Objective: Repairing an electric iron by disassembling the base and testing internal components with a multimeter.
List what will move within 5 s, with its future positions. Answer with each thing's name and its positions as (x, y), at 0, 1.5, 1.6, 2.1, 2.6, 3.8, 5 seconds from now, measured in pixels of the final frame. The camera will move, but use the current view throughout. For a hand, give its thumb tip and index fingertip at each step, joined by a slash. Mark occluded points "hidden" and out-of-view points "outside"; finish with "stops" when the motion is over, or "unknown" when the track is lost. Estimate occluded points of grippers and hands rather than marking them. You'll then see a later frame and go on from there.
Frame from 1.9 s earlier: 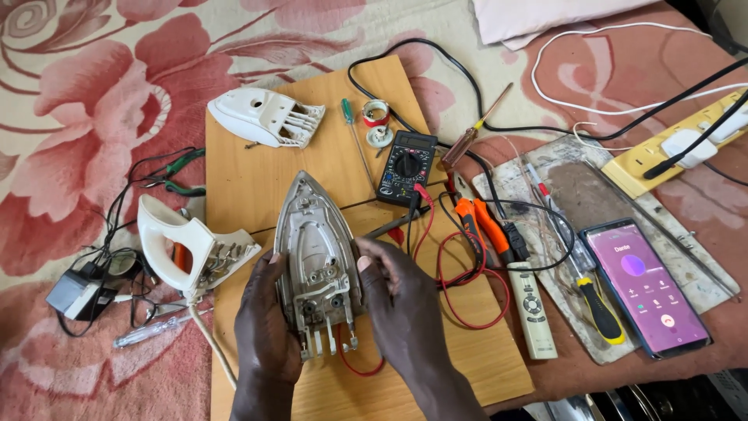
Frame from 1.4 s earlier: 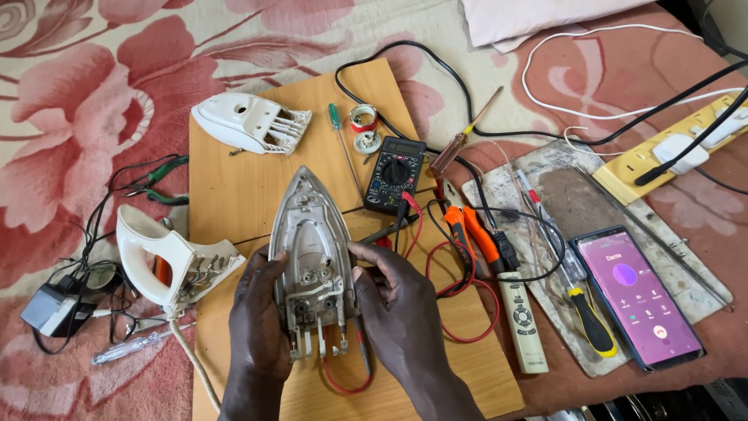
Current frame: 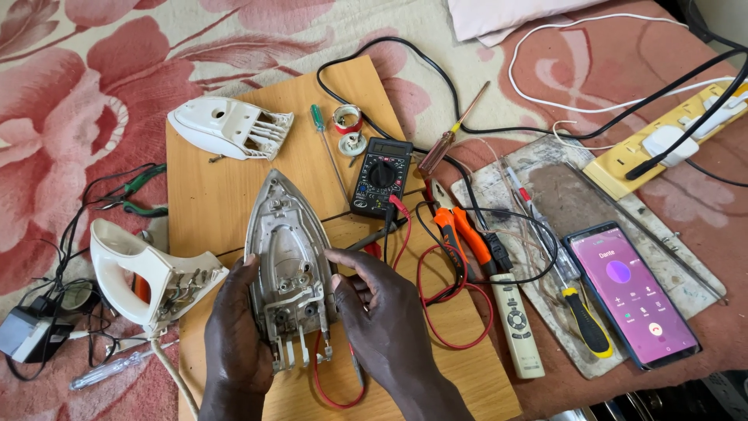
right hand: (334, 280)/(324, 252) (337, 277)/(327, 250) (337, 276)/(328, 251) (338, 277)/(328, 251) (338, 276)/(328, 251) (356, 280)/(351, 248) (356, 280)/(346, 251)

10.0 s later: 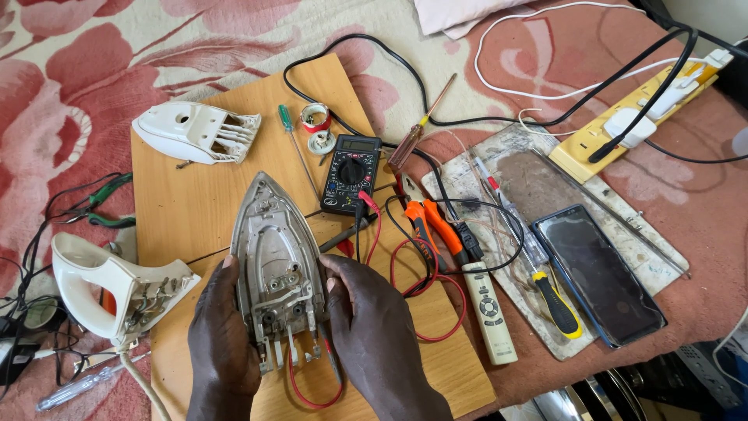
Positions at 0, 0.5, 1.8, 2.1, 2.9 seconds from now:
white remote control: (489, 312) (489, 312) (446, 304) (475, 279) (306, 348)
left hand: (230, 261)/(243, 250) (229, 262)/(242, 249) (236, 280)/(235, 260) (238, 270)/(240, 258) (269, 311)/(237, 262)
right hand: (334, 282)/(322, 255) (333, 284)/(323, 257) (442, 312)/(438, 281) (428, 317)/(419, 282) (315, 368)/(291, 319)

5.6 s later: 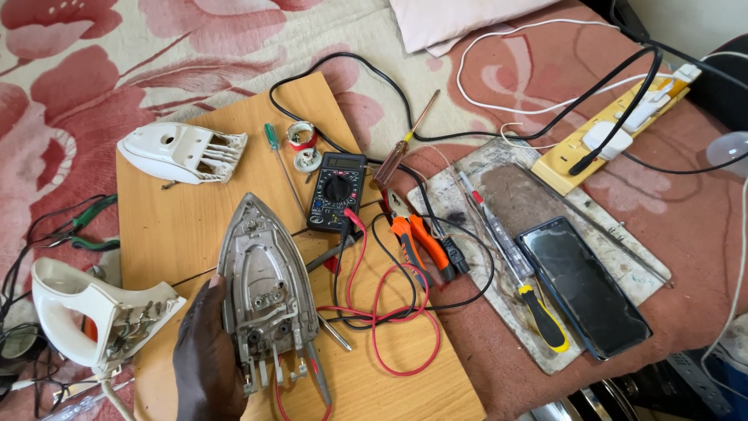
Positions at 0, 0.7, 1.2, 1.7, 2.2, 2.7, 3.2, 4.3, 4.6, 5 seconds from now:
metal iron soleplate: (267, 284) (268, 283) (265, 283) (271, 281) (254, 280) (262, 278) (259, 269) (257, 266) stops
white remote control: hidden (469, 222) (455, 219) stops
left hand: (216, 291)/(220, 277) (219, 296)/(219, 276) (214, 278)/(223, 272) (219, 285)/(224, 273) (210, 278)/(224, 266) (221, 294)/(223, 275) (212, 271)/(233, 259) stops

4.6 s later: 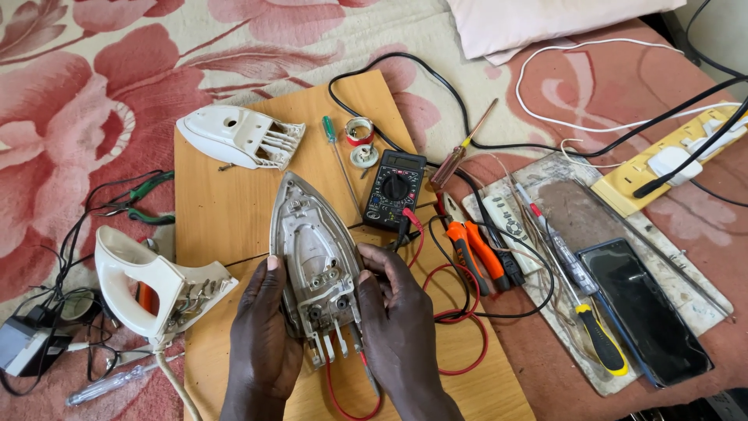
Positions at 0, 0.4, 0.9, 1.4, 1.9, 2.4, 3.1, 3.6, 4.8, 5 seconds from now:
metal iron soleplate: (313, 260) (310, 258) (308, 259) (318, 256) (322, 250) (326, 248) stops
left hand: (273, 260)/(292, 244) (271, 260)/(288, 246) (269, 260)/(284, 244) (325, 294)/(301, 239) (326, 296)/(301, 228) stops
right hand: (366, 274)/(358, 248) (360, 275)/(353, 246) (340, 295)/(349, 243) (347, 289)/(361, 239) (352, 286)/(364, 237) (353, 288)/(365, 237) (354, 288)/(367, 236) (353, 289)/(365, 237) (357, 288)/(369, 237) (356, 284)/(371, 235)

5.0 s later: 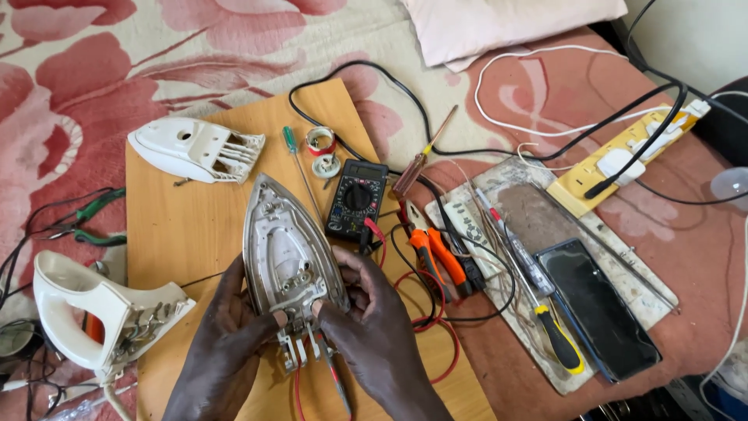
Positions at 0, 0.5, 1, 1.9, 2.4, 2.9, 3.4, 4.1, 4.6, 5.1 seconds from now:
metal iron soleplate: (289, 264) (286, 267) (281, 264) (282, 264) (282, 264) (283, 265) (282, 264) (282, 262) (283, 263) (268, 271)
left hand: (287, 312)/(267, 248) (248, 278)/(256, 258) (248, 277)/(255, 260) (248, 277)/(255, 257) (247, 275)/(252, 254) (249, 274)/(256, 255) (248, 275)/(254, 255) (252, 275)/(258, 251) (240, 274)/(248, 251) (223, 277)/(233, 254)
right hand: (316, 303)/(333, 250) (320, 300)/(330, 255) (296, 315)/(295, 313) (319, 308)/(315, 295) (317, 308)/(318, 293) (316, 307)/(319, 295) (310, 309)/(316, 296) (292, 311)/(298, 308) (359, 278)/(354, 260) (345, 293)/(340, 274)

